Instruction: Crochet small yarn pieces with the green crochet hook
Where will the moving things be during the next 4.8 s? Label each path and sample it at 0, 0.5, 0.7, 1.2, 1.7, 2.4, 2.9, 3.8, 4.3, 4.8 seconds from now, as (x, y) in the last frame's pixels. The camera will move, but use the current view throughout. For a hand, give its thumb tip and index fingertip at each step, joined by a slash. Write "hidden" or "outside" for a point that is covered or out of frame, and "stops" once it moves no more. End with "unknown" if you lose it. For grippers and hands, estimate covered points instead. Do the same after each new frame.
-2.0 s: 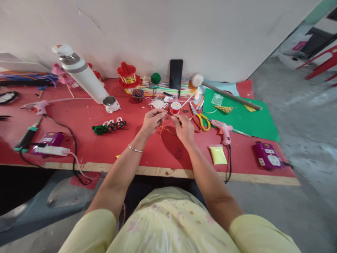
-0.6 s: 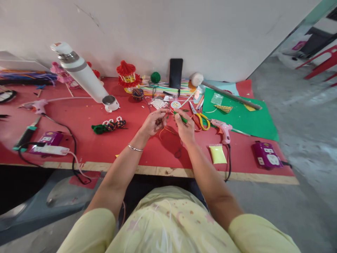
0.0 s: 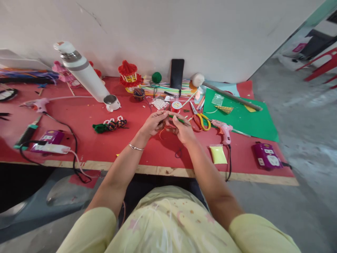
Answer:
green crochet hook: (178, 119) (176, 115) (175, 114) (172, 111) (170, 112) (181, 110) (183, 109) (180, 109) (175, 114) (175, 116)
left hand: (168, 113)/(172, 115) (160, 106)/(165, 107) (156, 103)/(160, 105) (154, 106)/(158, 107) (165, 109)/(166, 111) (165, 112)/(165, 115) (171, 120)/(171, 113) (168, 116)/(165, 118) (164, 110)/(164, 107) (165, 111)/(164, 111)
right hand: (174, 117)/(170, 113) (166, 126)/(165, 127) (168, 136)/(165, 137) (168, 124)/(164, 117) (175, 107)/(163, 107) (173, 105)/(168, 106) (176, 102)/(170, 104) (178, 101)/(170, 105) (169, 109)/(164, 109) (166, 113)/(162, 111)

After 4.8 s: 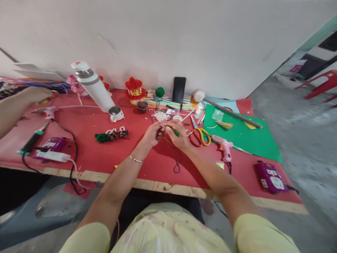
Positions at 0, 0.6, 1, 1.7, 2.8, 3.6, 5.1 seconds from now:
green crochet hook: (175, 131) (178, 125) (179, 124) (185, 119) (181, 123) (177, 132) (181, 125)
right hand: (167, 128)/(163, 126) (177, 117)/(170, 122) (181, 115)/(174, 121) (190, 110)/(183, 116) (182, 114)/(175, 121) (169, 127)/(165, 126) (174, 125)/(171, 125)

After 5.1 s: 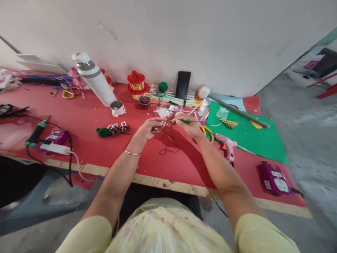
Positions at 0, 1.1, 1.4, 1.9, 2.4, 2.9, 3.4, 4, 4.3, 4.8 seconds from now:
green crochet hook: (184, 122) (182, 123) (186, 122) (176, 127) (182, 122) (188, 122) (187, 125) (184, 124) (186, 122) (184, 122)
left hand: (163, 125)/(165, 120) (163, 127)/(164, 123) (165, 129)/(165, 126) (167, 123)/(165, 117) (164, 127)/(165, 123) (166, 131)/(167, 128) (163, 132)/(164, 129) (163, 132)/(164, 129) (164, 131)/(164, 128) (168, 126)/(168, 122)
right hand: (176, 121)/(174, 121) (174, 125)/(171, 123) (178, 124)/(175, 124) (168, 124)/(166, 121) (173, 123)/(170, 122) (178, 125)/(175, 125) (177, 129)/(174, 128) (175, 127)/(172, 127) (176, 123)/(174, 123) (172, 120)/(172, 122)

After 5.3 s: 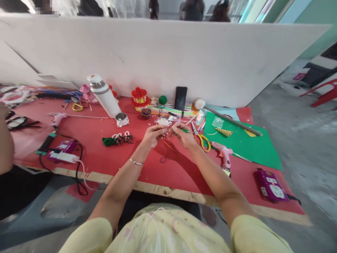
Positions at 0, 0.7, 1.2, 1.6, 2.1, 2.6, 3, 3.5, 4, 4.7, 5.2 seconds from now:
green crochet hook: (183, 129) (193, 131) (194, 140) (183, 143) (193, 141) (200, 146) (204, 149) (202, 152) (203, 150) (205, 142) (196, 139)
red yarn crochet piece: (166, 135) (169, 131) (168, 135) (172, 129) (169, 137) (166, 142) (166, 143) (168, 145) (167, 144) (169, 143) (174, 141)
left hand: (167, 130)/(166, 127) (170, 124)/(168, 122) (175, 125)/(172, 120) (175, 125)/(174, 118) (174, 131)/(172, 126) (172, 138)/(171, 133) (171, 141)/(171, 138) (171, 142)/(171, 138) (168, 141)/(169, 139) (172, 140)/(173, 137) (179, 137)/(181, 134)
right hand: (173, 128)/(174, 130) (180, 125)/(180, 126) (180, 129)/(179, 129) (175, 133)/(174, 129) (179, 135)/(178, 131) (186, 144)/(181, 142) (187, 148)/(182, 145) (187, 150)/(180, 147) (185, 148)/(180, 146) (187, 138)/(186, 137) (189, 132)/(187, 132)

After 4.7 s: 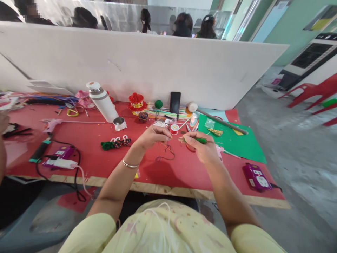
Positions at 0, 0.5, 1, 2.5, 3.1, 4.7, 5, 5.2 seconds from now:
green crochet hook: (199, 140) (191, 138) (188, 139) (189, 141) (197, 142) (204, 142) (199, 140) (195, 139)
red yarn crochet piece: (168, 143) (172, 141) (170, 143) (174, 135) (163, 142) (166, 146) (171, 144) (173, 144)
left hand: (171, 140)/(171, 138) (177, 137)/(178, 135) (177, 135)/(177, 129) (176, 130)/(175, 123) (174, 138)/(174, 134) (173, 143)/(176, 140) (181, 141)/(182, 137) (183, 139)/(183, 135)
right hand: (184, 137)/(182, 137) (184, 133)/(183, 133) (184, 134)/(184, 134) (182, 132)/(180, 130) (185, 140)/(183, 138) (192, 141)/(188, 141) (190, 137)/(188, 138) (191, 134)/(188, 134)

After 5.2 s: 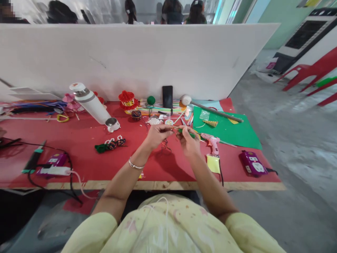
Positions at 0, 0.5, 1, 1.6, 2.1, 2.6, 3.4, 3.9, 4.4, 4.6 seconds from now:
green crochet hook: (187, 133) (182, 131) (182, 132) (182, 133) (183, 134) (184, 135) (170, 116) (168, 119) (174, 127) (172, 128)
red yarn crochet piece: (166, 140) (165, 139) (165, 140) (165, 140) (166, 140) (164, 138) (156, 128) (153, 127) (160, 137) (159, 138)
small yellow packet: (141, 175) (141, 175) (141, 175) (141, 175) (141, 175) (141, 175) (140, 170) (140, 162) (130, 164) (130, 164)
left hand: (175, 134)/(175, 130) (172, 131)/(173, 128) (171, 128)/(172, 128) (170, 128)/(171, 128) (171, 131)/(174, 131) (168, 126)/(169, 131) (155, 111)/(157, 115) (153, 113)/(154, 118) (159, 122)/(160, 126) (157, 123)/(158, 128)
right hand: (183, 128)/(180, 129) (183, 126)/(180, 127) (183, 127)/(181, 128) (184, 128)/(181, 129) (181, 129)/(180, 129) (175, 132)/(175, 129) (145, 172)/(140, 162) (142, 164)/(145, 158) (161, 131)/(161, 130) (161, 134)/(161, 133)

